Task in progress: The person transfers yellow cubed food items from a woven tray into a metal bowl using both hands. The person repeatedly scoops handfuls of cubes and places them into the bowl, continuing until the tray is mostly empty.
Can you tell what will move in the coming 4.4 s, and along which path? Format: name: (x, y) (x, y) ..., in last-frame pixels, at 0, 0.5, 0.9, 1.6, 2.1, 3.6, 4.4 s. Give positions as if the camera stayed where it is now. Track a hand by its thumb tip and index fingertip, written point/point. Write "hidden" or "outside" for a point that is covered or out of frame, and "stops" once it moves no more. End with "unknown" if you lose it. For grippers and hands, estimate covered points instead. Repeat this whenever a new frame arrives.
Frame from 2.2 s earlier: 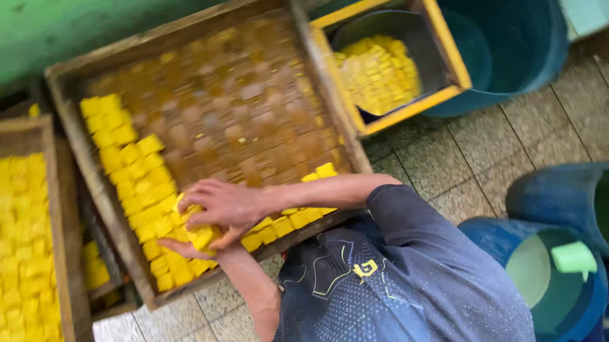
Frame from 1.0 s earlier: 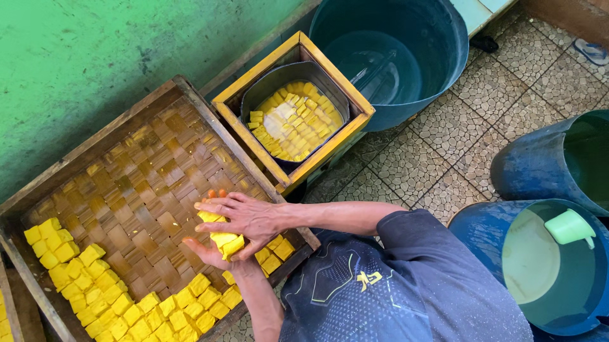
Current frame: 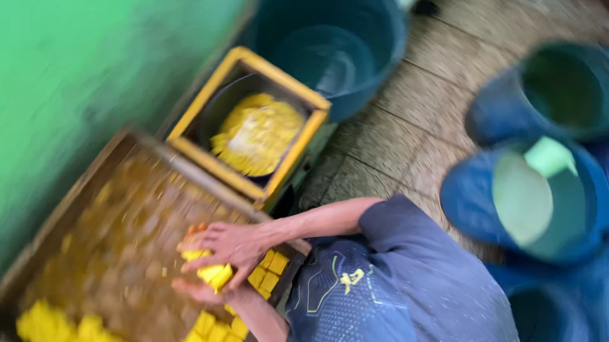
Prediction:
handful of yellow tofu cubes: (209, 268) (206, 235) (207, 237) (205, 234) (206, 239) (205, 233) (204, 231)
left hand: (219, 297)/(177, 275) (217, 268)/(178, 234) (220, 270)/(181, 236) (216, 267)/(178, 234) (217, 269)/(180, 237) (187, 258)/(172, 215) (179, 247)/(174, 211)
right hand: (232, 290)/(187, 269) (220, 268)/(185, 234) (222, 270)/(187, 235) (221, 267)/(186, 232) (220, 266)/(187, 233) (219, 263)/(187, 229) (217, 261)/(187, 225)

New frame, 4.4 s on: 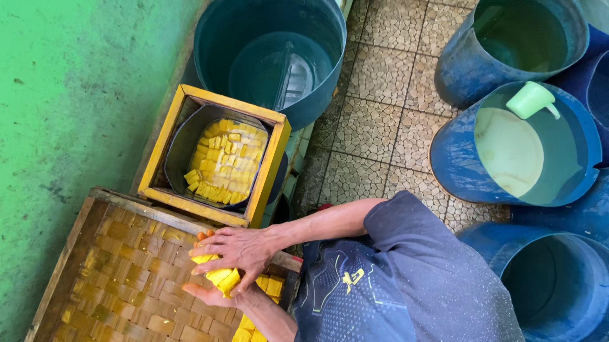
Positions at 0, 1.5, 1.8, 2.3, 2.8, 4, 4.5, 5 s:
left hand: (199, 294)/(185, 262) (188, 285)/(195, 246) (188, 286)/(196, 246) (187, 289)/(198, 245) (188, 291)/(199, 247) (187, 294)/(199, 254) stops

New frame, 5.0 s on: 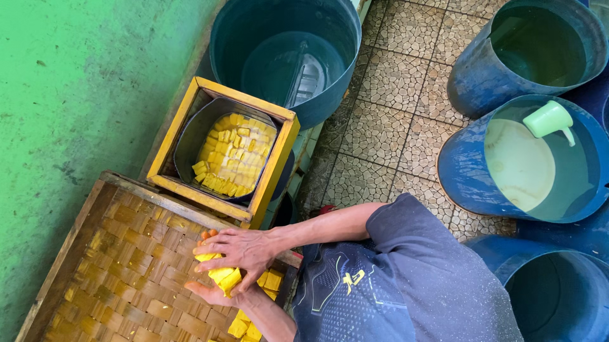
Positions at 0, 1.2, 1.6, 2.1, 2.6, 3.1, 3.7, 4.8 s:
handful of yellow tofu cubes: (220, 271) (219, 271) (220, 271) (222, 269) (233, 261) (247, 240) (214, 165) hidden
left hand: (187, 282)/(202, 244) (186, 283)/(202, 243) (187, 280)/(204, 246) (189, 279)/(204, 247) (194, 261)/(215, 229) (219, 256)/(234, 230) outside/(227, 335) outside
right hand: (239, 295)/(201, 271) (240, 296)/(200, 272) (239, 295)/(200, 271) (241, 296)/(201, 272) (248, 276)/(215, 249) (246, 257)/(233, 243) (216, 174)/(219, 162) (227, 181)/(233, 164)

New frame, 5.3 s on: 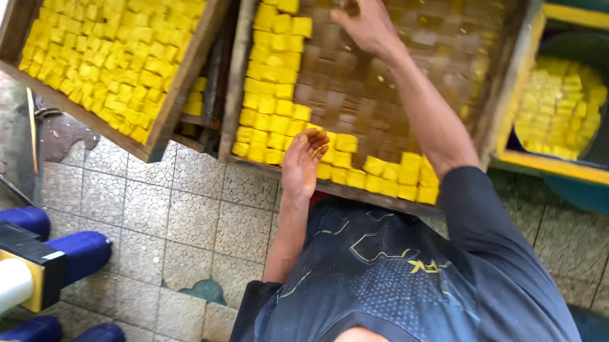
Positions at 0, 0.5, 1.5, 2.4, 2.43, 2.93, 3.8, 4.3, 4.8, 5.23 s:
handful of yellow tofu cubes: (284, 8) (280, 47) (273, 123) (300, 99) (305, 109) (489, 104) hidden hidden hidden hidden
handful of yellow tofu cubes: hidden hidden outside outside outside outside outside outside (288, 10) (286, 33)
left hand: (302, 141)/(313, 133) (254, 145)/(265, 137) (257, 114)/(279, 102) (260, 104)/(281, 84) (266, 102)/(290, 81) (453, 111)/(459, 93) (357, 140)/(359, 129) (324, 138)/(332, 131) (279, 130)/(286, 123) (264, 120)/(274, 108)

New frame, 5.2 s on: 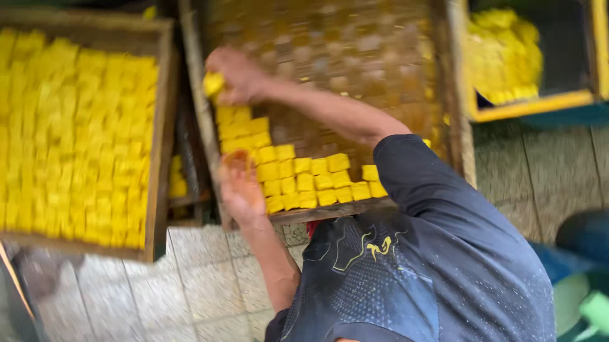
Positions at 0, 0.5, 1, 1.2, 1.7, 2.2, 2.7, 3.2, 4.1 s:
handful of yellow tofu cubes: (214, 84) (402, 99) (490, 39) (517, 21) (492, 20) stops
handful of yellow tofu cubes: (224, 83) (224, 83) (224, 83) (224, 83) (224, 83) (200, 72) (210, 94) (250, 166) (247, 170)
left hand: (222, 171)/(229, 156) (363, 106)/(363, 86) (370, 132)/(374, 122) (351, 148)/(354, 137) (302, 161)/(306, 151) (249, 184)/(254, 173) (222, 159)/(226, 146) (235, 167)/(239, 154) (229, 169)/(236, 151)
right hand: (224, 101)/(215, 73) (379, 115)/(377, 92) (506, 27)/(516, 27) (506, 17)/(511, 20) (259, 74)/(255, 56) (200, 64)/(194, 44) (224, 105)/(212, 86) (228, 95)/(229, 84) (247, 84)/(240, 53)

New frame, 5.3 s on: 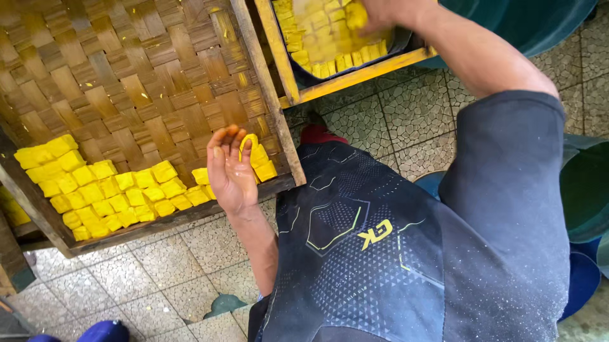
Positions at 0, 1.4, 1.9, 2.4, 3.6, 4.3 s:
handful of yellow tofu cubes: (155, 176) (174, 177) (235, 68) outside hidden hidden
handful of yellow tofu cubes: (63, 150) (63, 150) (63, 150) (63, 150) (63, 150) (109, 148)
left hand: (215, 149)/(220, 130) (156, 212)/(154, 203) (137, 184)/(142, 174) (157, 183)/(160, 173) (137, 193)/(138, 180) (143, 195)/(145, 184)
right hand: (365, 23)/(366, 11) (181, 184)/(173, 163) (235, 75)/(219, 70) outside (170, 107)/(166, 91) (152, 124)/(143, 104)

